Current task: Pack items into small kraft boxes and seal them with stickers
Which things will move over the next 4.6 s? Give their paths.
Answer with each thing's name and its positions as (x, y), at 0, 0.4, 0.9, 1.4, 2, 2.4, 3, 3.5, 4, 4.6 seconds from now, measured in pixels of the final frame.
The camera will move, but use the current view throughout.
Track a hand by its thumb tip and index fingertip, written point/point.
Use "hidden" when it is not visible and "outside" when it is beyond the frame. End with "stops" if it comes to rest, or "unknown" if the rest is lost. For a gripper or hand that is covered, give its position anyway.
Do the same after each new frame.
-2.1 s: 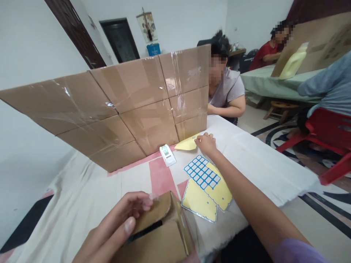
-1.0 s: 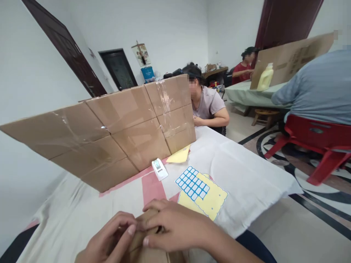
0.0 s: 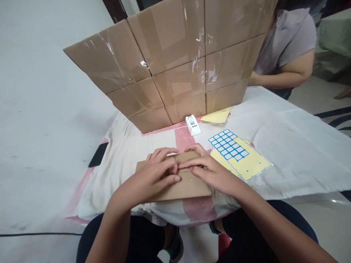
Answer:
small kraft box: (178, 181) (182, 180) (177, 182) (177, 182) (166, 184) stops
sheet of blue-bordered stickers: (239, 153) (239, 153) (239, 153) (232, 150) (237, 153) (260, 163) (260, 168) (242, 164) (245, 167) (245, 167)
blue-bordered sticker: hidden hidden hidden hidden hidden hidden (236, 148) (239, 157) (262, 229) (213, 230)
left hand: (178, 175)/(174, 177) (178, 175)/(173, 171) (177, 176)/(175, 161) (174, 175)/(175, 155) (278, 215)/(296, 215) (247, 148)/(242, 138) (234, 148)/(239, 154) (234, 157)/(240, 164) (252, 225)/(253, 209) (204, 235)/(201, 227)
right hand: (190, 167)/(177, 169) (191, 168)/(176, 168) (207, 148)/(197, 140) (236, 145)/(241, 137) (237, 135)/(241, 139) (248, 146)/(255, 151) (245, 148)/(250, 154) (244, 142)/(245, 144) (262, 234)/(266, 243) (202, 217)/(215, 224)

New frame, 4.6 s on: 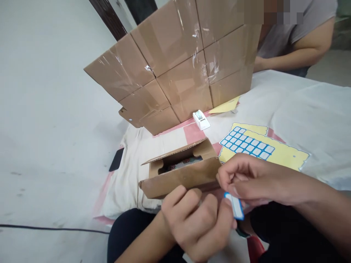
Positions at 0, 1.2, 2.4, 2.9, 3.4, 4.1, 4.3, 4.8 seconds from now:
small kraft box: (180, 172) (188, 168) (189, 168) (192, 167) (191, 176) (188, 189) (188, 190) (185, 192)
blue-bordered sticker: (235, 206) (208, 169) (208, 169) (211, 168) (222, 156) (221, 178) stops
left hand: (226, 214)/(222, 207) (179, 166)/(177, 169) unknown
right hand: (221, 191)/(236, 201) (213, 164)/(204, 167) (212, 164)/(204, 164) (215, 161)/(205, 159) (222, 152)/(223, 158) (222, 173)/(224, 174) stops

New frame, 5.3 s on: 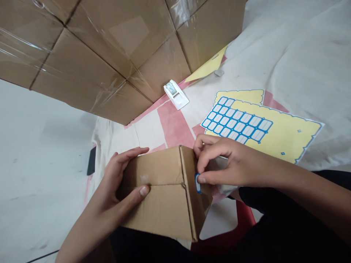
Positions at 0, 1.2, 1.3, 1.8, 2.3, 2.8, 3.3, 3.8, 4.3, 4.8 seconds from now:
small kraft box: (165, 194) (169, 170) (168, 170) (173, 127) outside outside stops
small kraft box: (86, 108) (86, 108) (86, 108) (86, 108) (86, 108) (86, 108) (86, 108) (92, 94) (84, 110) (76, 158)
blue-bordered sticker: (198, 183) hidden hidden hidden hidden outside stops
green and white carton: hidden hidden hidden hidden hidden hidden hidden (95, 105) (84, 122) (78, 167)
left hand: (145, 183)/(142, 153) (146, 174)/(143, 152) (144, 176)/(141, 154) (132, 183)/(96, 159) (186, 169)/(189, 151) (173, 172)/(176, 161) (87, 126)/(89, 126) (91, 102)/(94, 100) (82, 119)/(84, 117) (77, 167)/(88, 157)
right hand: (197, 180)/(200, 180) (196, 245)/(160, 151) (188, 244)/(151, 179) (202, 192)/(194, 130) outside (128, 122)/(121, 110) (96, 125)/(91, 115) (107, 113)/(106, 98) (95, 115)/(95, 105) (104, 177)/(93, 165)

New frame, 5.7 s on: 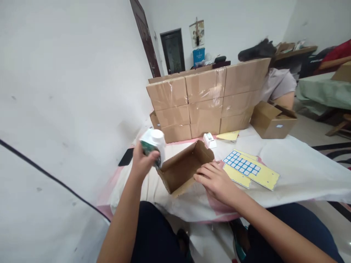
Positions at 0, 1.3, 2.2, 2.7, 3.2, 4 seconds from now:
small kraft box: (184, 168) (198, 168) (198, 168) (200, 172) (191, 178) (193, 185)
green and white carton: (153, 146) (196, 169) (200, 170) hidden hidden hidden
left hand: (159, 149)/(153, 136) (197, 169)/(197, 164) (198, 178)/(201, 164) unknown
right hand: (202, 176)/(195, 179) (205, 187)/(199, 186) (207, 187)/(202, 185) (211, 182)/(208, 179) (212, 172)/(210, 157) (216, 164)/(213, 169)

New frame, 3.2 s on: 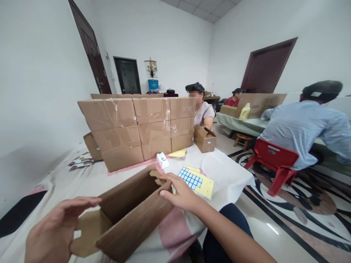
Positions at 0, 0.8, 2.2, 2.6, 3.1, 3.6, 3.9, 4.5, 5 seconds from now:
small kraft box: (132, 212) (132, 219) (140, 215) (135, 207) (134, 201) (133, 200) (133, 200) (129, 204) (123, 211)
left hand: (68, 205)/(87, 207) (53, 212)/(105, 199) (122, 209)/(124, 209) (145, 220)/(141, 188) (139, 218)/(137, 185) (138, 216)/(135, 187) (138, 216)/(136, 186) (139, 215)/(136, 188) (134, 219)/(135, 189)
right hand: (159, 195)/(158, 178) (162, 184)/(160, 192) (159, 186)/(155, 169) (156, 186)/(152, 176) (164, 155)/(164, 158) (162, 158)/(164, 158) (162, 157)/(162, 158) (163, 156)/(163, 157) (164, 165)/(165, 167)

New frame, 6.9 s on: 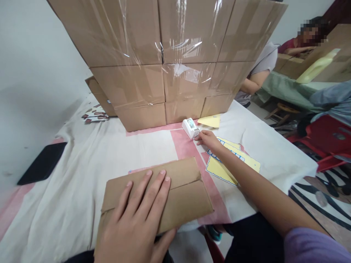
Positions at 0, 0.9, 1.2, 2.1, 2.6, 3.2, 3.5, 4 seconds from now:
small kraft box: (156, 201) (160, 195) (162, 196) (163, 217) (160, 211) (160, 209) (158, 215) (159, 211)
left hand: (166, 217)/(169, 179) (175, 203)/(168, 168) (181, 202)/(169, 165) (168, 205)/(174, 203) (162, 191)/(162, 199) (168, 195)/(164, 193) (169, 199)/(164, 197) (166, 194)/(162, 191)
right hand: (197, 136)/(198, 137) (197, 135)/(200, 139) (205, 154)/(205, 161) (185, 195)/(173, 170) (183, 189)/(170, 170) (185, 191)/(169, 171) (185, 194)/(169, 172) (184, 194)/(169, 172)

